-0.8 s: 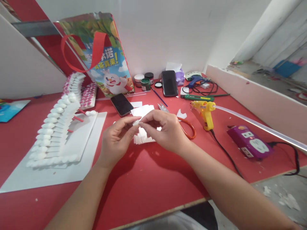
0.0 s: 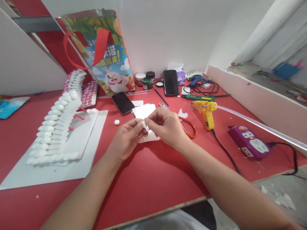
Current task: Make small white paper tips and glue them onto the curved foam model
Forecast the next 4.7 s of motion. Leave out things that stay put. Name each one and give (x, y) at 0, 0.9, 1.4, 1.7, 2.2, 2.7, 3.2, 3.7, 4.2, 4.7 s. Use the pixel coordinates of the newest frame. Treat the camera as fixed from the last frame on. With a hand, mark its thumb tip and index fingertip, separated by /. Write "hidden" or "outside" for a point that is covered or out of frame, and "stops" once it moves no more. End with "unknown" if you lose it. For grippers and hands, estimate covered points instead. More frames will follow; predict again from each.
small white paper tip: (144, 126) (141, 125) (132, 118) (132, 119) (135, 119) (137, 121) (137, 121) (136, 121) (139, 121) (139, 122)
yellow hot glue gun: (206, 111) (206, 111) (211, 103) (184, 108) (168, 120) (167, 121) (168, 120) (169, 121) (178, 116) (172, 122)
left hand: (146, 122)/(145, 125) (142, 122)/(143, 125) (135, 117)/(134, 121) (135, 115)/(132, 120) (138, 117)/(135, 124) (141, 119)/(138, 126) (140, 119)/(137, 126) (139, 119)/(136, 126) (142, 120)/(138, 125) (143, 121)/(140, 121)
right hand: (144, 121)/(149, 123) (201, 118)/(211, 122) (199, 107)/(200, 111) (175, 116)/(174, 120) (163, 127)/(169, 138) (162, 128)/(172, 140) (163, 128)/(174, 141) (164, 127)/(176, 142) (170, 124)/(176, 135) (166, 130)/(169, 140)

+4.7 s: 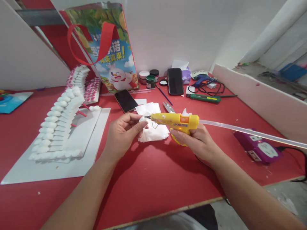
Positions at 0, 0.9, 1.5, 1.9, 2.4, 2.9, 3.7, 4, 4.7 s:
small white paper tip: (143, 121) (144, 120) (142, 119) (143, 119) (144, 122) (138, 121) (148, 123) stops
yellow hot glue gun: (178, 123) (178, 122) (179, 122) (182, 118) (212, 110) (212, 111) stops
left hand: (148, 121)/(144, 121) (148, 121)/(144, 122) (146, 119)/(143, 120) (147, 120)/(143, 121) (148, 122)/(146, 122) (140, 120)/(141, 125) (151, 123)/(149, 122) (152, 124)/(150, 123) (153, 125)/(151, 123)
right hand: (171, 131)/(174, 140) (171, 129)/(176, 140) (172, 130)/(177, 140) (175, 126)/(181, 137) (203, 112)/(210, 119) (211, 128)/(217, 123) (154, 122)/(156, 120) (152, 122)/(156, 121) (151, 120)/(157, 122)

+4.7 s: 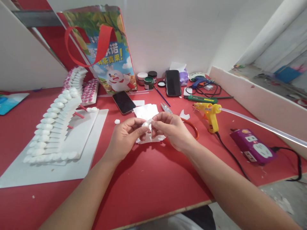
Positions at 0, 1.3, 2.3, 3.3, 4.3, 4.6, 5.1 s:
small white paper tip: (146, 125) (145, 126) (143, 127) (143, 128) (138, 126) stops
left hand: (151, 126)/(149, 124) (149, 126)/(145, 126) (148, 128)/(143, 124) (151, 131)/(145, 125) (140, 121)/(139, 125) stops
right hand: (149, 122)/(154, 123) (151, 125)/(151, 129) (153, 130)/(145, 129) (154, 128)/(147, 131) (148, 135)/(144, 126) (150, 134)/(144, 129) (152, 127)/(154, 122)

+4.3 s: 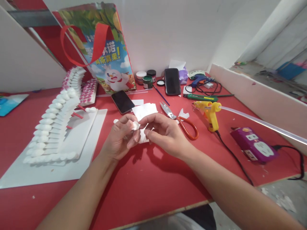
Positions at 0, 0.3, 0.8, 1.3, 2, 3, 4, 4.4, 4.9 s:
small white paper tip: (136, 126) (136, 127) (136, 126) (139, 127) (141, 128) (140, 127) (141, 127) (144, 129) (144, 129)
left hand: (137, 120)/(136, 125) (136, 121)/(137, 124) (136, 120)/(137, 124) (141, 125)/(137, 123) (146, 129)/(140, 125) (147, 128)/(139, 125) (144, 130)/(139, 127) (145, 132)/(142, 128) (148, 132)/(144, 130)
right hand: (146, 134)/(142, 125) (148, 134)/(141, 129) (150, 127)/(152, 122) (150, 119)/(152, 125) (155, 123)/(150, 110) (157, 128)/(140, 117) (152, 122)/(150, 116) (151, 110)/(152, 126) (143, 123)/(147, 128)

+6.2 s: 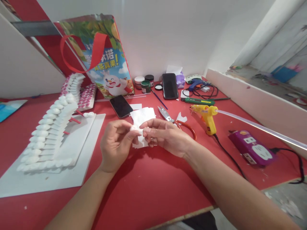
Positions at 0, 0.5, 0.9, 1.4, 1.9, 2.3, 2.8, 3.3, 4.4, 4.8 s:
small white paper tip: (136, 130) (133, 127) (134, 128) (137, 139) (141, 142) (137, 133) (143, 128) (142, 129) (144, 129) (146, 131)
scissors with yellow and red handles: (175, 123) (175, 123) (175, 123) (175, 123) (175, 123) (175, 123) (175, 123) (173, 127) (180, 147) (178, 149)
left hand: (138, 130)/(130, 128) (136, 124)/(132, 126) (134, 122)/(133, 123) (142, 136)/(152, 121) (144, 139)/(156, 125) (140, 131)/(144, 126) (145, 130)/(144, 124) (144, 129)/(141, 118) (144, 129)/(140, 117) (147, 132)/(143, 117)
right hand: (144, 130)/(143, 128) (150, 120)/(156, 126) (156, 110)/(159, 123) (155, 114)/(159, 118) (146, 119)/(158, 132) (155, 115)/(153, 116) (148, 126)/(149, 125) (171, 130)/(172, 127) (170, 151)/(176, 142) (169, 153)/(173, 144)

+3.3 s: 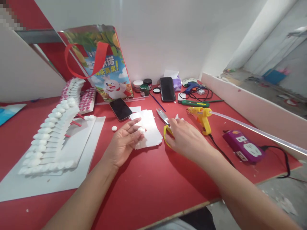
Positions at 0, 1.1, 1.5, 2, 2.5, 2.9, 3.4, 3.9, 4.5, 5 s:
small white paper tip: (141, 130) (143, 130) (145, 132) (146, 133) (147, 135) (147, 134) (142, 129) (143, 131) (146, 134) (149, 136)
scissors with yellow and red handles: (170, 128) (177, 146) (175, 148) (173, 148) (178, 146) (184, 135) (183, 138) (169, 148) (169, 152) (171, 155)
left hand: (143, 130)/(140, 120) (144, 130)/(139, 119) (146, 133)/(142, 119) (146, 134)/(142, 119) (148, 134)/(143, 119) (149, 137)/(141, 115) (144, 131)/(141, 126) (148, 132)/(143, 131) (150, 135)/(146, 134) (151, 136)/(148, 133)
right hand: (169, 131)/(169, 128) (168, 150)/(173, 142) (167, 153)/(170, 144) (167, 152)/(169, 144) (171, 148)/(175, 145) (177, 134)/(183, 132) (172, 145)/(179, 132) (157, 158)/(166, 141) (156, 157)/(164, 145) (159, 155)/(169, 155)

